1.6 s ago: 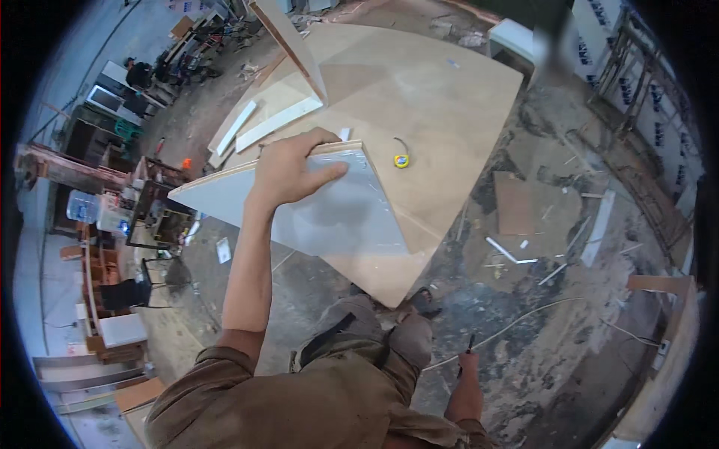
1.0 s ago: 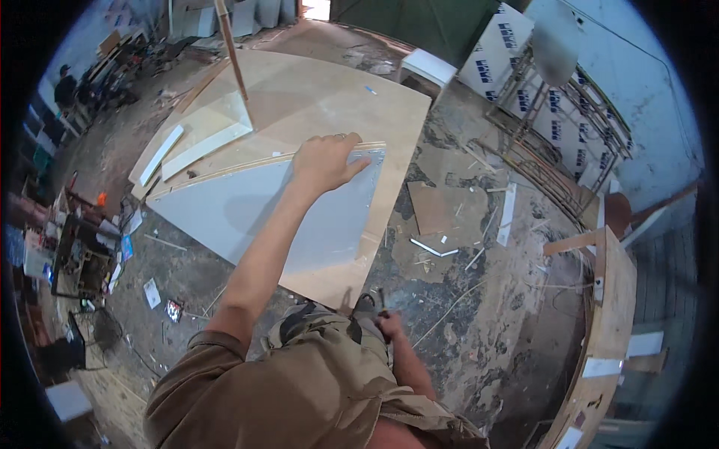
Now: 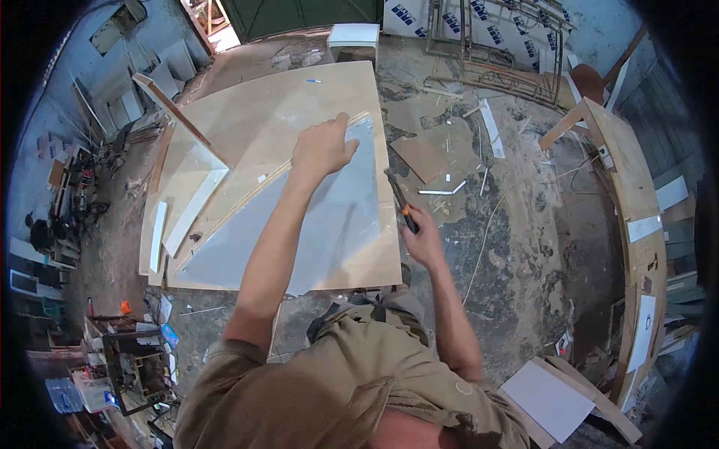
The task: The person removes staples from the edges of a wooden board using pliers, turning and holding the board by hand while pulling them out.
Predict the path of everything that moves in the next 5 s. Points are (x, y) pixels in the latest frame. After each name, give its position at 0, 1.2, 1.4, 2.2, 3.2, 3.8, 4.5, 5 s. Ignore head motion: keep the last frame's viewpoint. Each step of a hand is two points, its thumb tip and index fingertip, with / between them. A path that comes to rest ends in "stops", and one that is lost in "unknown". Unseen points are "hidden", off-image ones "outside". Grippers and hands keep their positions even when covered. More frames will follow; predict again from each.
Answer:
grey laminated plywood board: (301, 222) (325, 223) (324, 222) (315, 216) (319, 216) (309, 214) (332, 201) (344, 202)
pliers with black and orange handles: (402, 203) (419, 191) (424, 188) (409, 196) (410, 177) (405, 212) (451, 280) (428, 261)
left hand: (353, 142)/(340, 123) (375, 163)/(349, 153) (374, 167)/(351, 154) (362, 150)/(339, 143) (364, 156)/(341, 150) (348, 151)/(325, 146) (353, 148)/(333, 138) (350, 143)/(329, 140)
right hand: (404, 224)/(406, 206) (429, 201)/(424, 202) (438, 200)/(433, 200) (414, 208)/(411, 205) (421, 196)/(416, 194) (411, 221)/(408, 214) (450, 280)/(451, 284) (427, 263)/(428, 262)

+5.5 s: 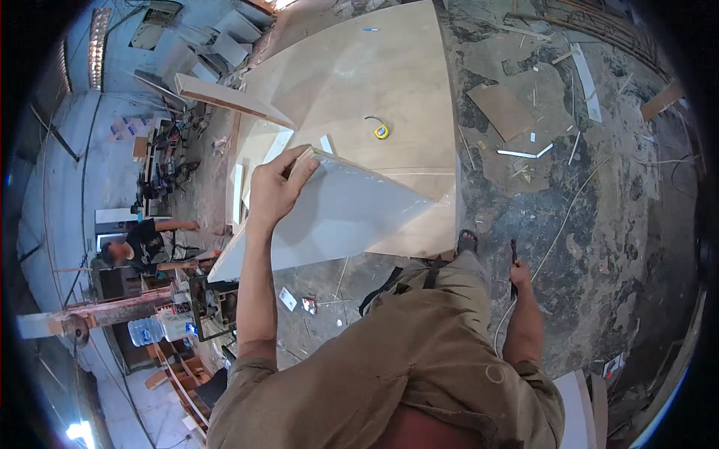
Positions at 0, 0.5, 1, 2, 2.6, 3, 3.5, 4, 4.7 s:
grey laminated plywood board: (320, 219) (311, 211) (313, 213) (300, 211) (297, 227) (297, 232) (298, 236) (297, 219) (302, 208)
pliers with black and orange handles: (515, 263) (501, 272) (496, 279) (470, 295) (468, 300) (464, 311) (463, 308) stops
left hand: (316, 165)/(307, 148) (268, 209)/(260, 196) (277, 206)/(270, 186) (275, 183)/(266, 165) (282, 197)/(272, 180) (282, 204)/(272, 185) (286, 210)/(275, 191) (280, 198)/(269, 180) (278, 181)/(268, 165)
right hand: (511, 262)/(512, 264) (498, 272)/(501, 272) (490, 281)/(493, 280) (464, 298)/(469, 296) (461, 299)/(466, 299) (458, 312)/(464, 308) stops

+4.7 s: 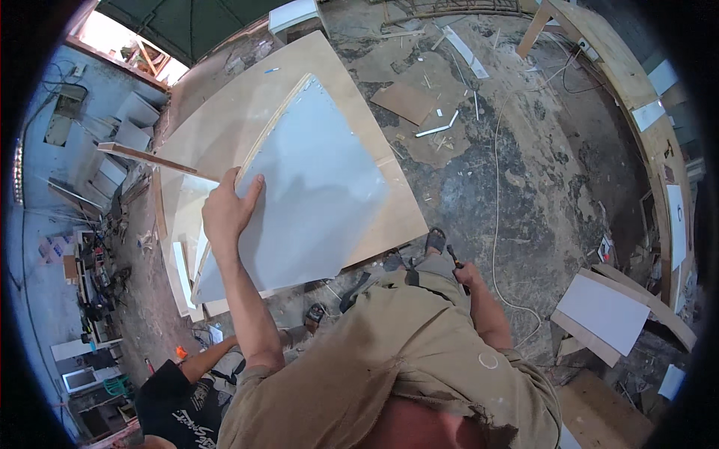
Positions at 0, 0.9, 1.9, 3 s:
grey laminated plywood board: (291, 202) (283, 224) (307, 239) (295, 234)
pliers with black and orange handles: (457, 264) (463, 226) (462, 227) hidden
left hand: (260, 176)/(239, 171) (217, 161)/(199, 183) (326, 189)/(303, 194) (301, 185)/(280, 192)
right hand: (455, 269)/(458, 269) (459, 233)/(460, 231) (458, 234)/(462, 236) (459, 241)/(462, 242)

